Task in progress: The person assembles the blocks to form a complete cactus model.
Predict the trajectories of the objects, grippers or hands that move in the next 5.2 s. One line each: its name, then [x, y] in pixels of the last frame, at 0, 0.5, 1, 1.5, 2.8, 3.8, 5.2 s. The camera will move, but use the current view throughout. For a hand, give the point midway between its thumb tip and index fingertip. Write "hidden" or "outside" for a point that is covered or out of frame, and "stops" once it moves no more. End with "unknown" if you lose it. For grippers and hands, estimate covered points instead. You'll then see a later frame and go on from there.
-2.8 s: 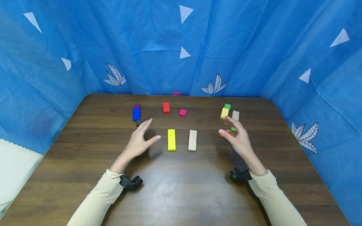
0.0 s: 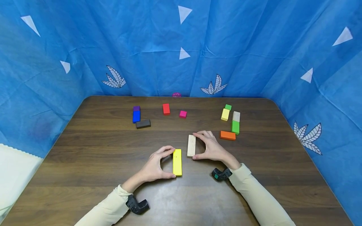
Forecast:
long yellow block: [178, 163] [183, 171] stops
long natural wood block: [192, 146] [188, 146] [185, 147] stops
small magenta block: [183, 114] [183, 114] [183, 114] [183, 114] [183, 114] [183, 114] [186, 128]
left hand: [175, 164] [181, 172] [181, 173] [181, 173] [181, 163] stops
right hand: [192, 146] [189, 147] [187, 145] [186, 145] [189, 137] [187, 112] [187, 128]

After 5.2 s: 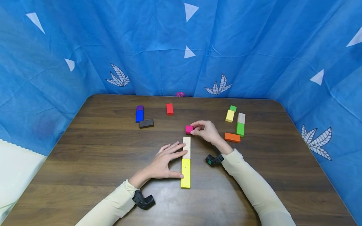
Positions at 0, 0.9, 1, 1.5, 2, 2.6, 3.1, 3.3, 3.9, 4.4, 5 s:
orange block: [232, 137] [232, 137] [232, 137] [232, 137] [232, 137] [232, 137] [232, 137] [232, 137] [232, 137] [225, 138] [202, 142]
right hand: [190, 129] [189, 133] [189, 133] [191, 132] [221, 136] [240, 140] [239, 140] [240, 139] [240, 140] [233, 141] [209, 144]

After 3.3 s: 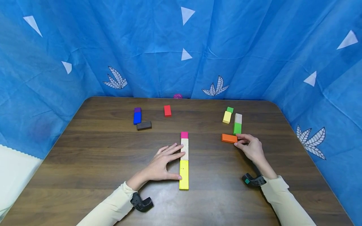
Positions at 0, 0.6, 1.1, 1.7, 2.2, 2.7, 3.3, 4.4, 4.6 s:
orange block: [229, 138] [230, 138] [222, 139] [200, 143] [198, 145] stops
right hand: [237, 140] [237, 141] [230, 141] [207, 145] [204, 146] [202, 147] [202, 146] [241, 127] [240, 129]

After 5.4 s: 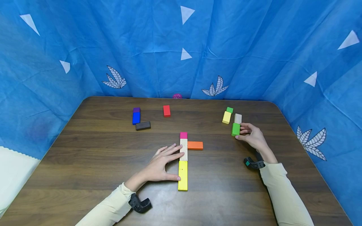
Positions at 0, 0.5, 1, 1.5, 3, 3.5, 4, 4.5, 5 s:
green rectangular block: [236, 129] [235, 131] [230, 130] [218, 130] [203, 134] stops
right hand: [240, 130] [239, 132] [234, 131] [221, 131] [205, 136] [204, 136] [204, 137] [232, 116] [243, 114]

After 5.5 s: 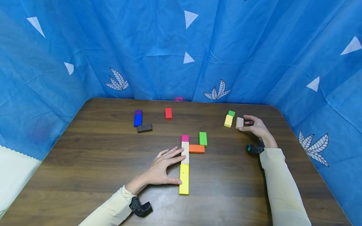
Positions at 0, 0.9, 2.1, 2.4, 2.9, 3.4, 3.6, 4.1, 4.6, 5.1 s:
short natural wood block: [240, 123] [242, 122] [214, 119] [208, 123] [206, 126] [205, 126] [204, 126] stops
right hand: [243, 122] [245, 122] [216, 119] [210, 124] [208, 127] [208, 127] [208, 127] [207, 127] [206, 128] [209, 122]

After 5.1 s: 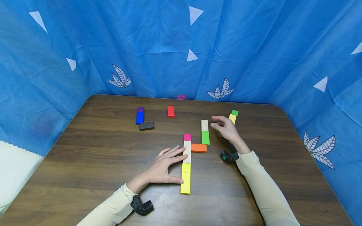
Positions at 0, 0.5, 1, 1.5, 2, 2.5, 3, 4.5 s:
red block: [171, 112] [171, 112] [171, 112] [171, 112] [171, 112] [171, 112] [171, 111] [183, 120]
right hand: [212, 121] [208, 134] [205, 138] unknown

